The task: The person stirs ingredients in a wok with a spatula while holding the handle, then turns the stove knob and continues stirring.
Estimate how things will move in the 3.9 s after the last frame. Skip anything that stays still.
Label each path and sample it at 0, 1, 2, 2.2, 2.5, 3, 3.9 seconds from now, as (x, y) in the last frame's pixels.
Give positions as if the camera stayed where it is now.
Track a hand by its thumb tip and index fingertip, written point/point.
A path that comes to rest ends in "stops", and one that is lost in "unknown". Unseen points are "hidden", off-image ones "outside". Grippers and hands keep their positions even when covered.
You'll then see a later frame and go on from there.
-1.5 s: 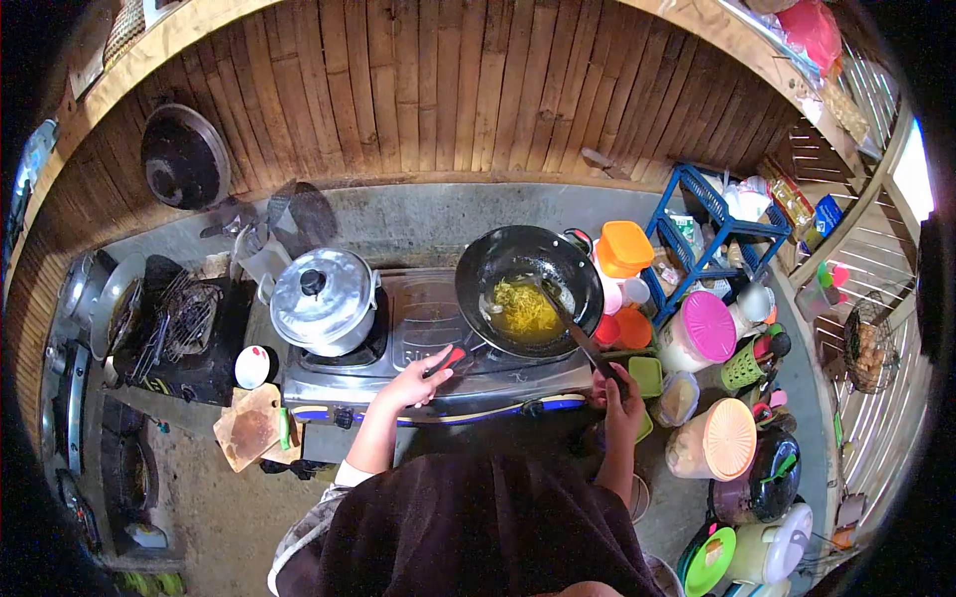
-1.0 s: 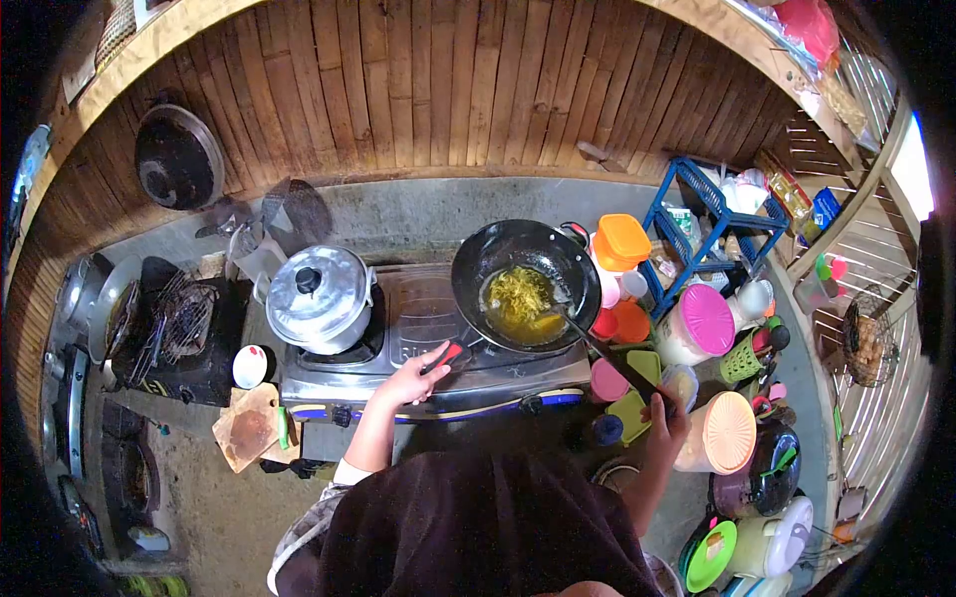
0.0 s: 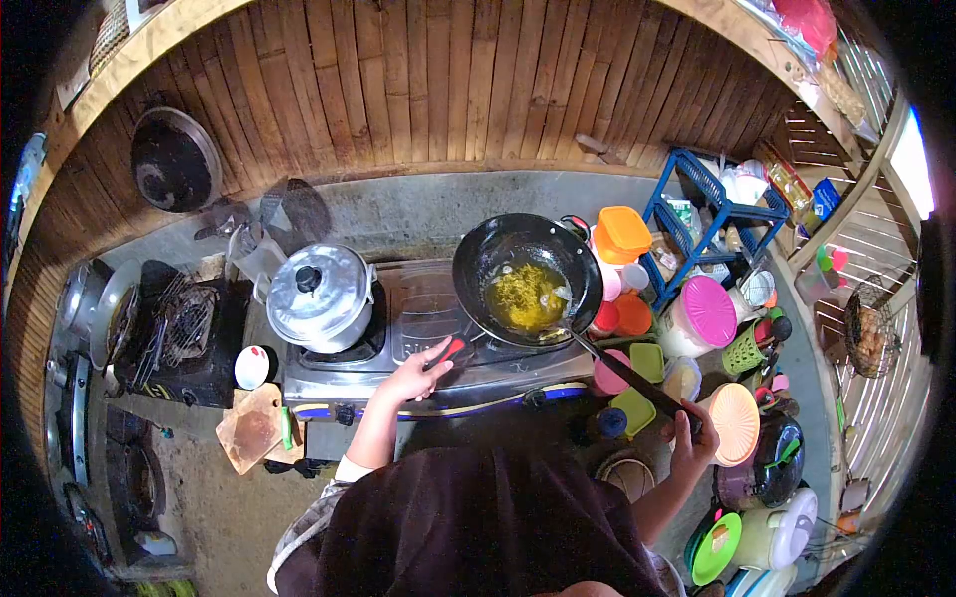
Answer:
long dark-handled spatula: (624, 372) (565, 337) (601, 358) (614, 366) (607, 362) (564, 342) (554, 323)
left hand: (452, 362)/(450, 333) (449, 358)/(448, 329) (445, 356)/(440, 324) (443, 346)/(438, 320) (487, 389)/(487, 388) (486, 361)/(476, 366) (485, 362)/(478, 366)
right hand: (679, 407)/(683, 398) (581, 386)/(586, 368) (641, 395)/(645, 384) (655, 404)/(656, 397) (653, 401)/(654, 394) (598, 382)/(600, 373) (561, 360)/(574, 343)

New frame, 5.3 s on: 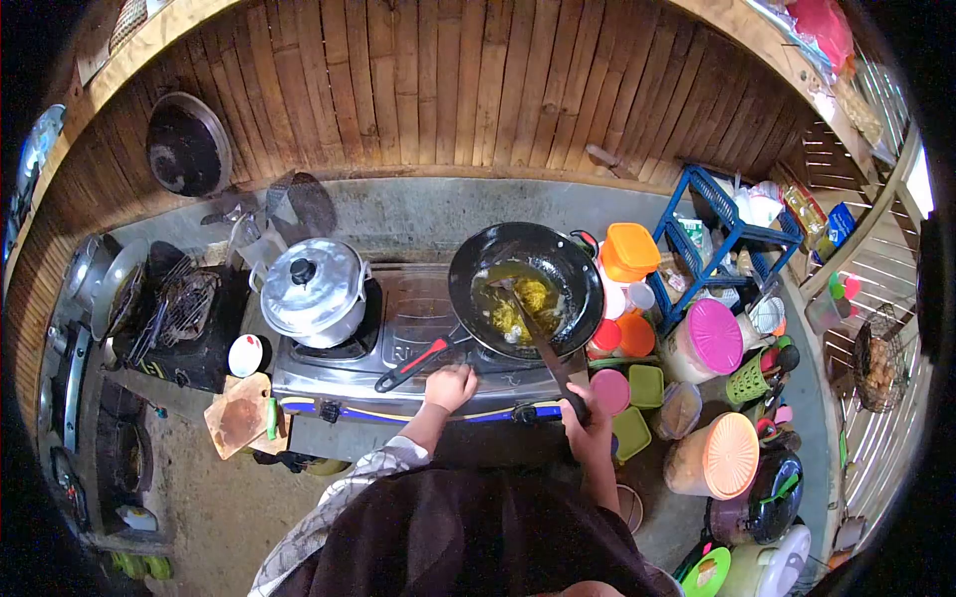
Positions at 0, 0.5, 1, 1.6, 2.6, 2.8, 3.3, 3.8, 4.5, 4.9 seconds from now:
long dark-handled spatula: (544, 348) (564, 345) (596, 377) (565, 352) (582, 363) (585, 372) (575, 357) (554, 347) (583, 366) (600, 379)
right hand: (561, 403)/(570, 384) (582, 393)/(591, 376) (643, 412)/(649, 403) (587, 401)/(595, 385) (603, 409)/(616, 397) (618, 415)/(631, 406) (594, 406)/(605, 395) (560, 404)/(571, 380) (617, 411)/(624, 401) (650, 413)/(651, 405)

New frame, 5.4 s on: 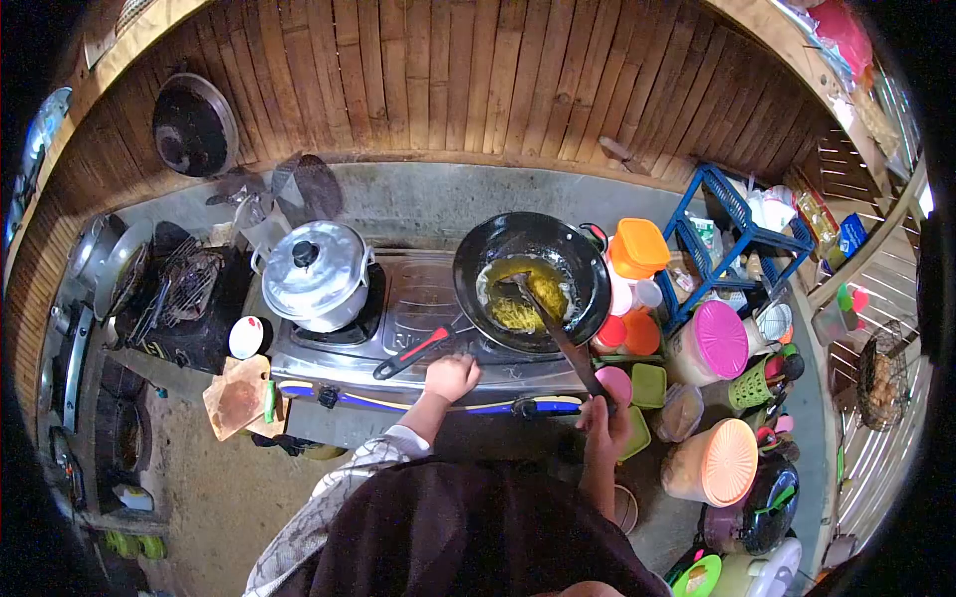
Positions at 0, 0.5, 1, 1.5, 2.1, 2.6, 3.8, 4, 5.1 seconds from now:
long dark-handled spatula: (563, 343) (558, 338) (584, 360) (598, 373) (566, 344) (575, 350) (572, 354) (558, 349) (593, 380)
right hand: (598, 396)/(603, 379) (573, 397)/(585, 374) (624, 410)/(633, 398) (629, 423)/(643, 414) (568, 407)/(578, 386) (586, 406)/(597, 388) (600, 411)/(606, 399) (576, 412)/(584, 395) (624, 430)/(641, 417)

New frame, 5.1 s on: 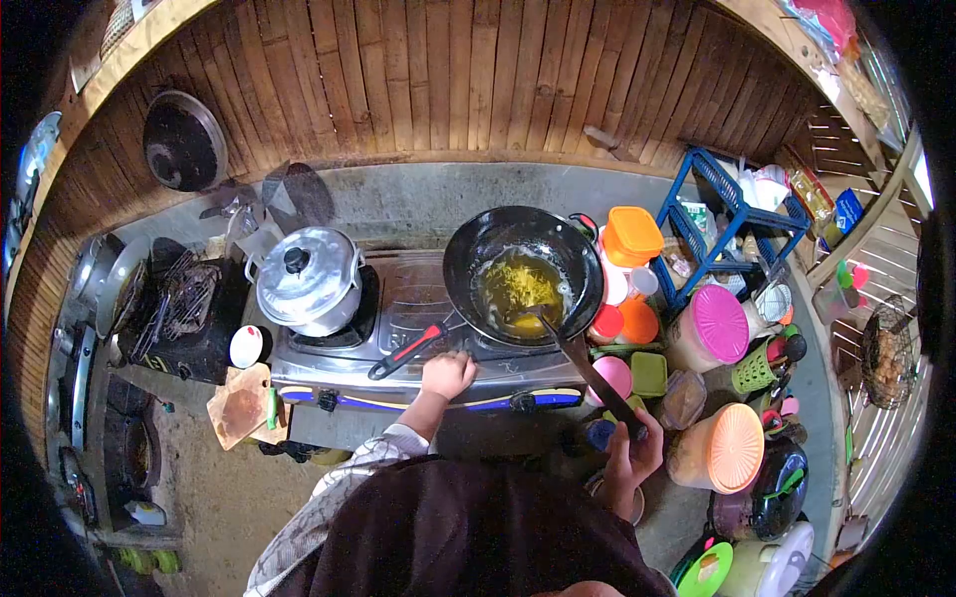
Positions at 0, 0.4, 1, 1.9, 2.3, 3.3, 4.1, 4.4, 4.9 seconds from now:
long dark-handled spatula: (587, 370) (578, 356) (555, 334) (594, 374) (581, 356) (549, 319) (595, 359) (604, 357) (553, 303)
left hand: (472, 358)/(461, 361) (472, 358)/(461, 361) (472, 358)/(462, 362) (472, 358)/(463, 360) (472, 357)/(462, 360) (471, 357)/(462, 358) (478, 378)/(472, 377) (428, 357)/(429, 350) (409, 352)/(403, 344)
right hand: (621, 420)/(638, 405) (595, 417)/(610, 402) (555, 398)/(565, 377) (634, 415)/(635, 411) (607, 402)/(611, 396) (558, 368)/(568, 340) (638, 403)/(639, 377) (648, 385)/(646, 362) (583, 335)/(575, 312)

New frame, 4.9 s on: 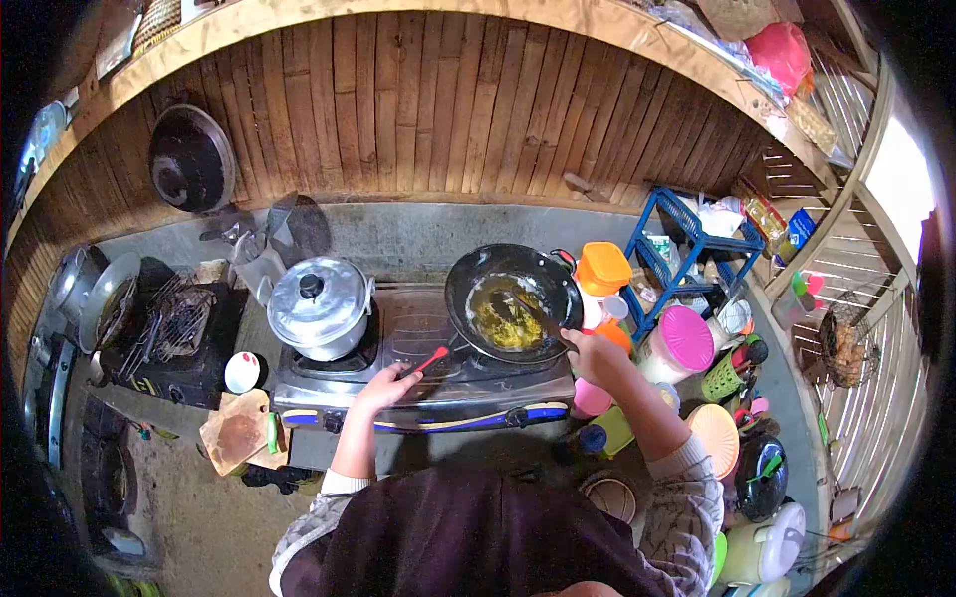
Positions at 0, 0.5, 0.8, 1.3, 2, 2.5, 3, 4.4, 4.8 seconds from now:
long dark-handled spatula: (547, 322) (550, 319) (571, 340) (560, 349) (531, 316) (543, 352) (565, 364) (558, 341) (564, 345)
left hand: (421, 371)/(411, 365) (432, 367)/(431, 338) (426, 366)/(437, 350) (428, 350)/(448, 361) (432, 352)/(444, 361) (432, 353)/(449, 360) (436, 357)/(445, 366) (438, 379)/(446, 338) (435, 378)/(446, 336)
right hand: (574, 347)/(565, 329) (576, 347)/(567, 326) (601, 363)/(592, 346) (589, 389)/(583, 363) (548, 353)/(546, 332) (577, 396)/(572, 375) (601, 409)/(597, 387) (590, 376)/(589, 360) (585, 371)/(583, 350)

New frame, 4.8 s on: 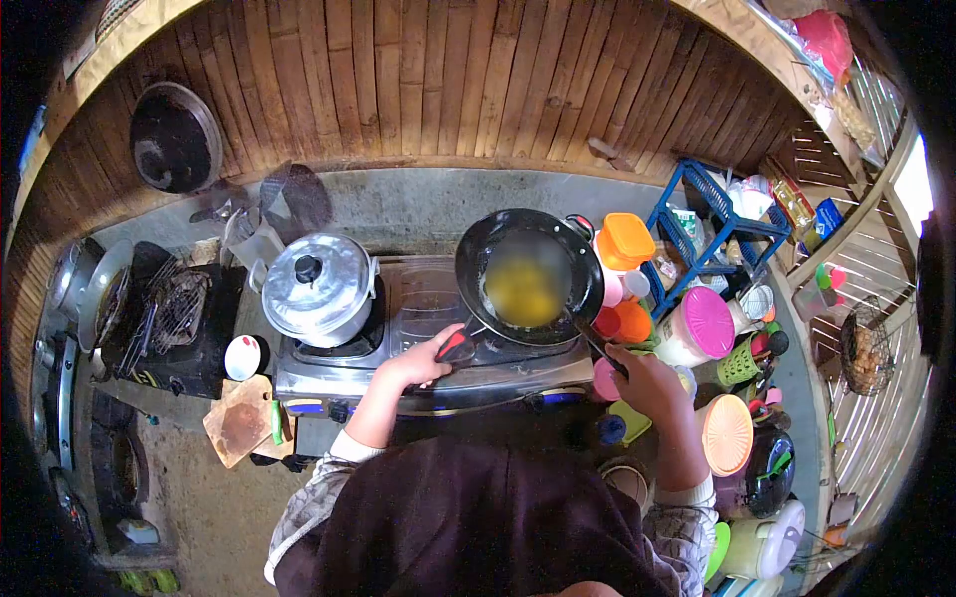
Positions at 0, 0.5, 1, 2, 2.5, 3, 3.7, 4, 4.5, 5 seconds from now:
long dark-handled spatula: (592, 337) (581, 318) (581, 312) (566, 320) (557, 302) (592, 341) (624, 372) (624, 373) (600, 359) (556, 319)
right hand: (613, 367)/(612, 343) (600, 350)/(597, 325) (600, 353)/(600, 325) (602, 358)/(601, 337) (580, 343)/(579, 317) (623, 379)/(623, 358) (664, 415)/(660, 393) (666, 418)/(660, 394) (636, 403)/(636, 381) (579, 359)/(579, 336)

